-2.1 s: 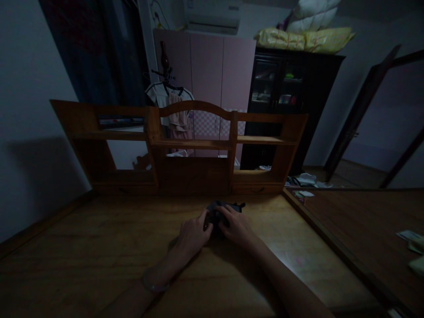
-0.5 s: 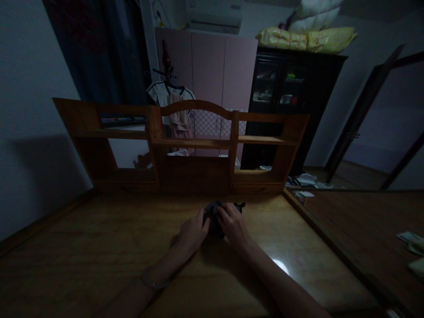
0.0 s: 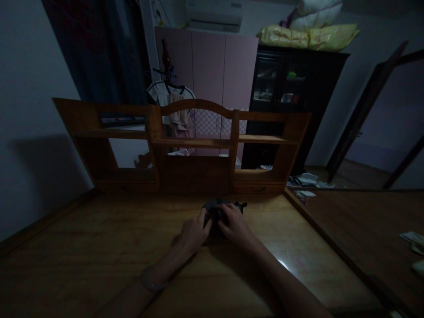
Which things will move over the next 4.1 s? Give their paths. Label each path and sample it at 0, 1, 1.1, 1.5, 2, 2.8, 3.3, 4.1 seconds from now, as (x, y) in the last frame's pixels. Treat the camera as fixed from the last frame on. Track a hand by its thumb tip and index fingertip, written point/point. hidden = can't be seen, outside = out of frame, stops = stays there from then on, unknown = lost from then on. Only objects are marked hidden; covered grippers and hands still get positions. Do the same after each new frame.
right hand: (222, 221)/(216, 208) (224, 219)/(222, 211) (222, 218)/(220, 212) (223, 220)/(214, 205) (224, 219)/(216, 207) (226, 218)/(222, 216) (224, 218)/(222, 218) (222, 217)/(218, 213)

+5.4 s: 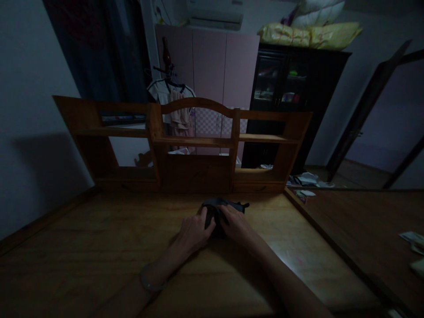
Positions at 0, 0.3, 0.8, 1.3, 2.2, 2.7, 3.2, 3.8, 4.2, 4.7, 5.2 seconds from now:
dark grey cloth: (223, 208) (223, 208) (223, 208) (224, 211) (222, 217) (220, 217) (220, 215) (222, 221) (222, 215) (222, 216) (222, 225)
left hand: (213, 218)/(208, 213) (215, 219)/(210, 214) (214, 219)/(210, 213) (212, 215)/(210, 209) (218, 222)/(210, 209) (215, 215)/(211, 210) (214, 214)/(212, 211) (215, 213)/(211, 212) (208, 208)/(207, 211) (202, 205)/(205, 210) (202, 205)/(207, 207)
right hand: (223, 218)/(216, 209) (222, 220)/(216, 209) (223, 219)/(216, 209) (224, 214)/(219, 202) (224, 218)/(218, 208) (225, 216)/(219, 210) (222, 216)/(216, 204) (225, 214)/(224, 212) (221, 215)/(218, 205) (218, 215)/(215, 206) (222, 206)/(218, 208)

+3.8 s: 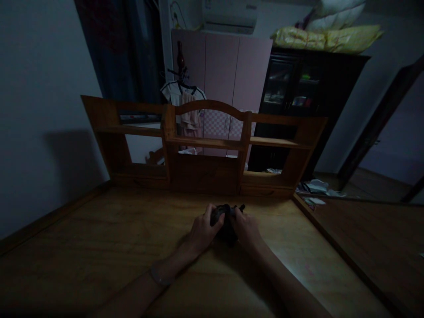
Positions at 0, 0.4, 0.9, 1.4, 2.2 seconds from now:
left hand: (223, 214)/(220, 213) (217, 209)/(216, 211) (211, 205)/(213, 210) (211, 205)/(215, 208) (215, 208)/(218, 210)
right hand: (233, 216)/(232, 214) (229, 217)/(226, 206) (226, 217)/(223, 208) (231, 208)/(226, 210) (227, 215)/(225, 217)

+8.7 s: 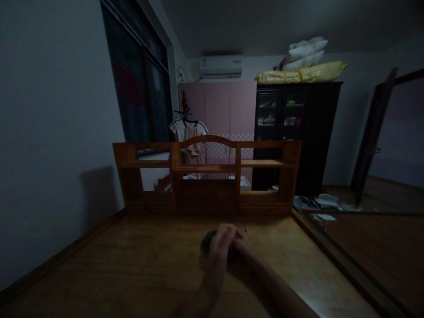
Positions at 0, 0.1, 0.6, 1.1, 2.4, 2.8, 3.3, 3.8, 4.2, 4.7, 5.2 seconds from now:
dark green glass ashtray: hidden (225, 243) (227, 237) (224, 233) (221, 232) (221, 234) (220, 232) (221, 233) (220, 233) (222, 233) (225, 239)
dark grey cloth: (212, 241) (229, 252) (235, 245) (231, 248) (224, 257) (224, 257) (224, 257) (224, 257) (224, 257) (224, 257) (233, 250)
left hand: (232, 228)/(240, 236) (225, 221)/(226, 224) (228, 255)/(229, 223) (226, 245)/(222, 220) (226, 243)/(216, 217) (225, 244)/(216, 220) (224, 241)/(215, 217) (225, 243)/(216, 219) (225, 246)/(216, 219) (226, 246)/(224, 220) (225, 250)/(229, 224)
right hand: (226, 233)/(226, 236) (227, 232)/(227, 234) (231, 227)/(232, 228) (233, 226)/(230, 224) (230, 228)/(225, 227) (231, 228)/(225, 228) (231, 229)/(226, 228) (231, 229)/(226, 228) (231, 231)/(225, 227) (227, 234)/(224, 229) (233, 231)/(228, 227)

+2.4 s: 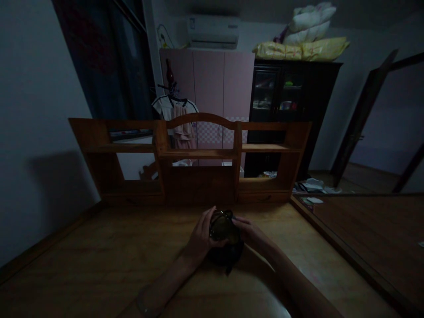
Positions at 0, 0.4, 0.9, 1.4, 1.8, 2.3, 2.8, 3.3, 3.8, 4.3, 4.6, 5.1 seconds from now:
dark green glass ashtray: (222, 227) (222, 229) (222, 227) (222, 227) (222, 228) (223, 228) (227, 234) (227, 231) stops
dark grey cloth: (227, 254) (227, 254) (227, 254) (227, 254) (227, 254) (227, 254) (236, 245) stops
left hand: (228, 238)/(216, 209) (227, 239)/(216, 213) (226, 236)/(215, 210) (227, 238)/(216, 212) (227, 242)/(216, 212) (227, 240)/(225, 214) (227, 245)/(231, 217) (226, 240)/(228, 217) (223, 236)/(232, 224) stops

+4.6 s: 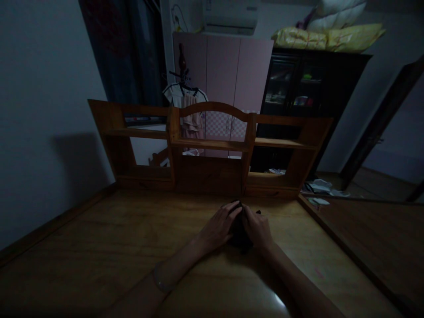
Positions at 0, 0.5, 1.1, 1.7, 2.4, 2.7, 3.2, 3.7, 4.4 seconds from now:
left hand: (234, 231)/(242, 209) (232, 227)/(240, 211) (227, 224)/(235, 207) (227, 225)/(235, 208) (226, 222)/(237, 212) (225, 220)/(238, 213) (225, 223)/(237, 213) stops

